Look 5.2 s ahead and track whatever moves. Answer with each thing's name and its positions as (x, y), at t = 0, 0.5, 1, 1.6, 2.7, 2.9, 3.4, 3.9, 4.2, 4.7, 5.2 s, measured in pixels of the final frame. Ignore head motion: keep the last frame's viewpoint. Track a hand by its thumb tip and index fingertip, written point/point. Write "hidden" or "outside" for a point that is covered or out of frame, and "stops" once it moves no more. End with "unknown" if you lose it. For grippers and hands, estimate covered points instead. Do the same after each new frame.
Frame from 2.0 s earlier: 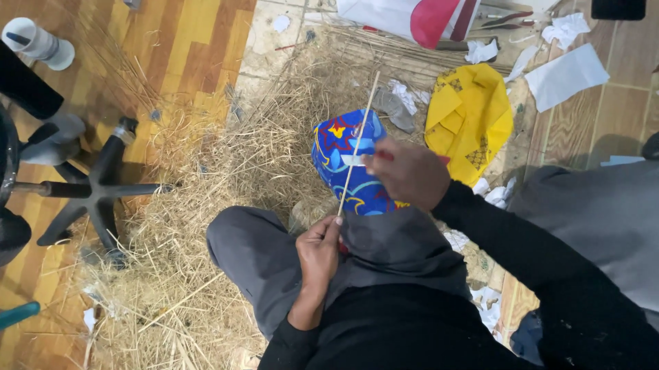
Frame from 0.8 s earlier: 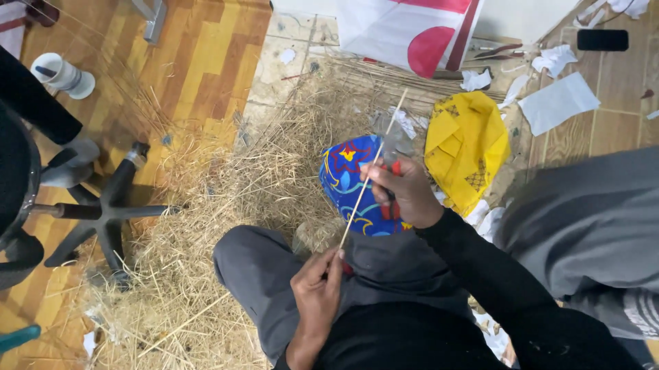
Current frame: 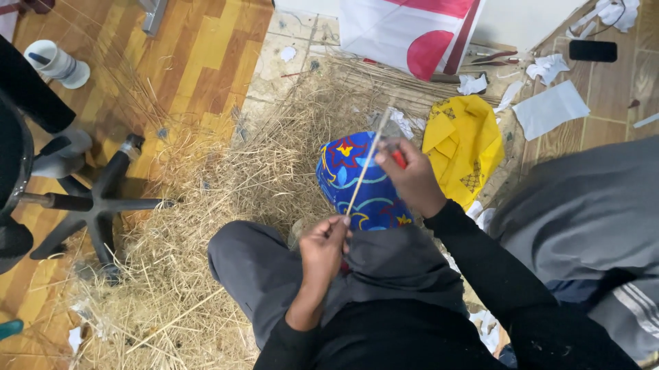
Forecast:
thin bamboo stick: (351, 206) (348, 204) (346, 215) (347, 209) (358, 212) (360, 214) (355, 216) (350, 216) stops
red-handled knife: (398, 158) (387, 180) (395, 160) (393, 153) (402, 166) (404, 162) (398, 172) (386, 194) (385, 183) (381, 177) (384, 177)
left hand: (344, 219)/(347, 219) (345, 215)/(350, 218) (341, 231)/(346, 240) (342, 220)/(346, 226) (351, 234)/(353, 229) (354, 238)/(356, 232) (349, 233)/(353, 233) (347, 231)/(348, 231) (348, 231)/(348, 232) (344, 236)/(346, 239) (342, 238)/(346, 240)
right hand: (377, 157)/(380, 149) (376, 185)/(379, 185) (374, 165)/(385, 160) (386, 162)/(383, 151) (372, 166)/(378, 174) (376, 159)/(382, 169) (377, 177)/(377, 170) (376, 207)/(368, 194) (377, 193)/(370, 189) (375, 187)/(369, 184) (381, 182)/(374, 181)

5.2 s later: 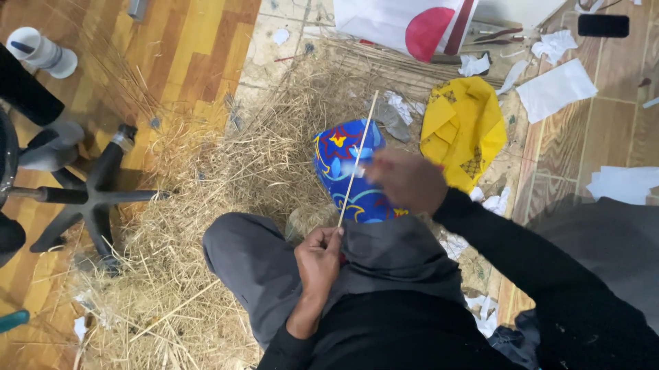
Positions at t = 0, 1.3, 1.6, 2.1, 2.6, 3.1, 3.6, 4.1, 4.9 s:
thin bamboo stick: (343, 211) (348, 201) (348, 191) (347, 202) (346, 201) (348, 201) (347, 204) (330, 221) (366, 88)
red-handled knife: (379, 171) (378, 181) (377, 179) (393, 140) (385, 173) (377, 184) (402, 121) (378, 181) (404, 141)
left hand: (338, 233)/(341, 235) (345, 210)/(349, 214) (347, 199)/(349, 203) (345, 213)/(348, 215) (344, 214)/(347, 215) (345, 214)/(348, 216) (344, 215)/(348, 217) (330, 224)/(329, 229) (338, 145)/(332, 126)
right hand: (375, 176)/(369, 174) (363, 195)/(358, 187) (363, 195)/(364, 189) (386, 151)/(385, 147) (380, 181)/(370, 177) (367, 197)/(366, 193) (392, 130)/(393, 128) (370, 184)/(367, 170) (374, 140)/(372, 140)

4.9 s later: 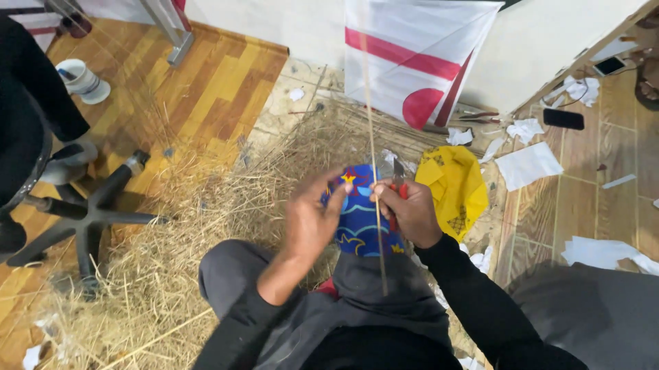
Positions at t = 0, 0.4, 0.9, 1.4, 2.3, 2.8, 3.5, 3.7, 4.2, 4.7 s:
thin bamboo stick: (372, 144) (368, 138) (385, 148) (374, 170) (365, 210) (360, 219) (357, 219) (351, 227) (354, 229) (349, 241)
red-handled knife: (402, 190) (386, 198) (394, 196) (386, 201) (377, 231) (380, 223) (379, 220) (376, 222) (386, 214) (389, 201)
left hand: (349, 186)/(345, 170) (366, 214)/(369, 213) (352, 235)/(354, 235) (350, 226)/(353, 226) (345, 252)/(349, 255) (342, 260)/(346, 261) (334, 271)/(338, 273) (336, 266)/(339, 267) (342, 253)/(346, 256) (335, 270)/(338, 275)
right hand: (376, 187)/(374, 187) (362, 189)/(357, 186) (370, 189)/(369, 185) (363, 194)/(363, 202) (366, 239)/(364, 234) (372, 231)/(370, 225) (368, 231)/(366, 224) (366, 232)/(357, 222) (376, 221)/(376, 217) (378, 207)/(376, 204)

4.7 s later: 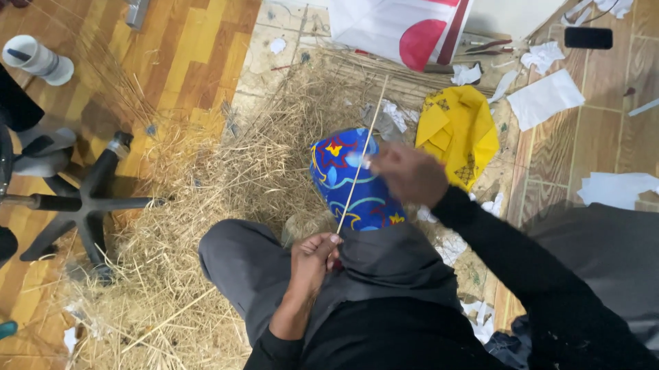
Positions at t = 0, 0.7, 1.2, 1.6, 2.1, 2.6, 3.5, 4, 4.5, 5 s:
thin bamboo stick: (347, 206) (350, 209) (351, 205) (342, 216) (348, 211) (359, 209) (348, 212) (345, 215) (344, 216) (336, 215)
red-handled knife: (383, 160) (391, 144) (379, 186) (371, 189) (388, 171) (406, 166) (376, 199) (378, 189) (379, 193) (428, 114)
left hand: (335, 237)/(339, 241) (339, 245)/(344, 247) (346, 216)/(350, 219) (336, 233)/(340, 235) (343, 229)/(344, 227) (347, 240)/(348, 236) (346, 222)/(348, 222) (342, 224)/(344, 228) (340, 226)/(342, 229) (333, 237)/(333, 237)
right hand: (371, 169)/(370, 165) (373, 150)/(373, 153) (370, 198)/(366, 190) (357, 201)/(361, 196) (367, 176)/(369, 174) (382, 164)/(379, 165) (367, 211)/(363, 201) (369, 201)/(363, 196) (371, 205)/(363, 197) (415, 108)/(416, 110)

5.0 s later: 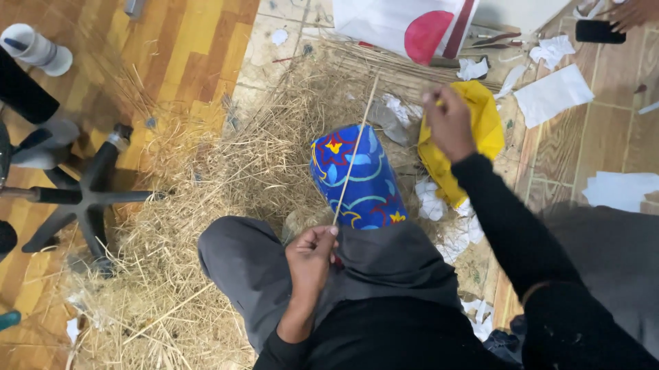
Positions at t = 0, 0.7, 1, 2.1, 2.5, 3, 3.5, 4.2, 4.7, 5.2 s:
thin bamboo stick: (339, 208) (144, 150) (328, 64) (377, 130) (367, 141) (360, 156) (359, 164) stops
red-handled knife: (437, 105) (381, 183) (401, 148) (394, 155) (381, 162) (380, 176) (384, 173) (395, 163) (388, 170) (387, 171)
left hand: (335, 230)/(335, 230) (300, 173)/(307, 169) (317, 159)/(314, 141) (351, 192)/(352, 190) (351, 187)/(356, 187) (343, 200)/(347, 200) (339, 209)/(341, 210) (340, 207)/(340, 208) (336, 216)/(336, 212) (335, 220)/(333, 213)
right hand: (423, 98)/(424, 100) (370, 186)/(380, 182) (369, 156)/(375, 164) (364, 152)/(367, 158) (362, 165)/(367, 168) (368, 186)/(373, 184) (376, 181)/(382, 184) (381, 169)/(389, 170) (378, 181)/(380, 178) (375, 181)/(380, 177)

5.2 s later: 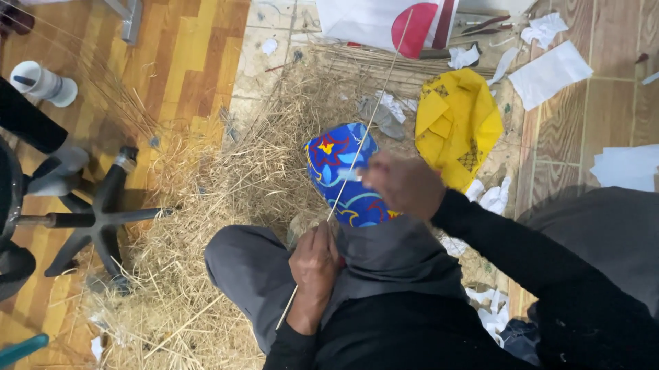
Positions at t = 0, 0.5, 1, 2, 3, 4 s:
thin bamboo stick: (351, 169) (335, 147) (361, 139) (345, 148) (363, 156) (353, 173)
red-handled knife: (377, 172) (404, 149) (367, 175) (362, 195) (376, 185) (375, 185)
left hand: (329, 224)/(326, 218) (320, 222)/(329, 231) (331, 236)/(338, 236) (332, 220)/(331, 214) (350, 202)/(355, 205) (342, 216)/(348, 219)
right hand: (365, 183)/(370, 178) (381, 147)/(385, 148) (341, 180)/(344, 189) (339, 205)/(339, 200) (371, 200)/(357, 191) (364, 197)/(355, 187)

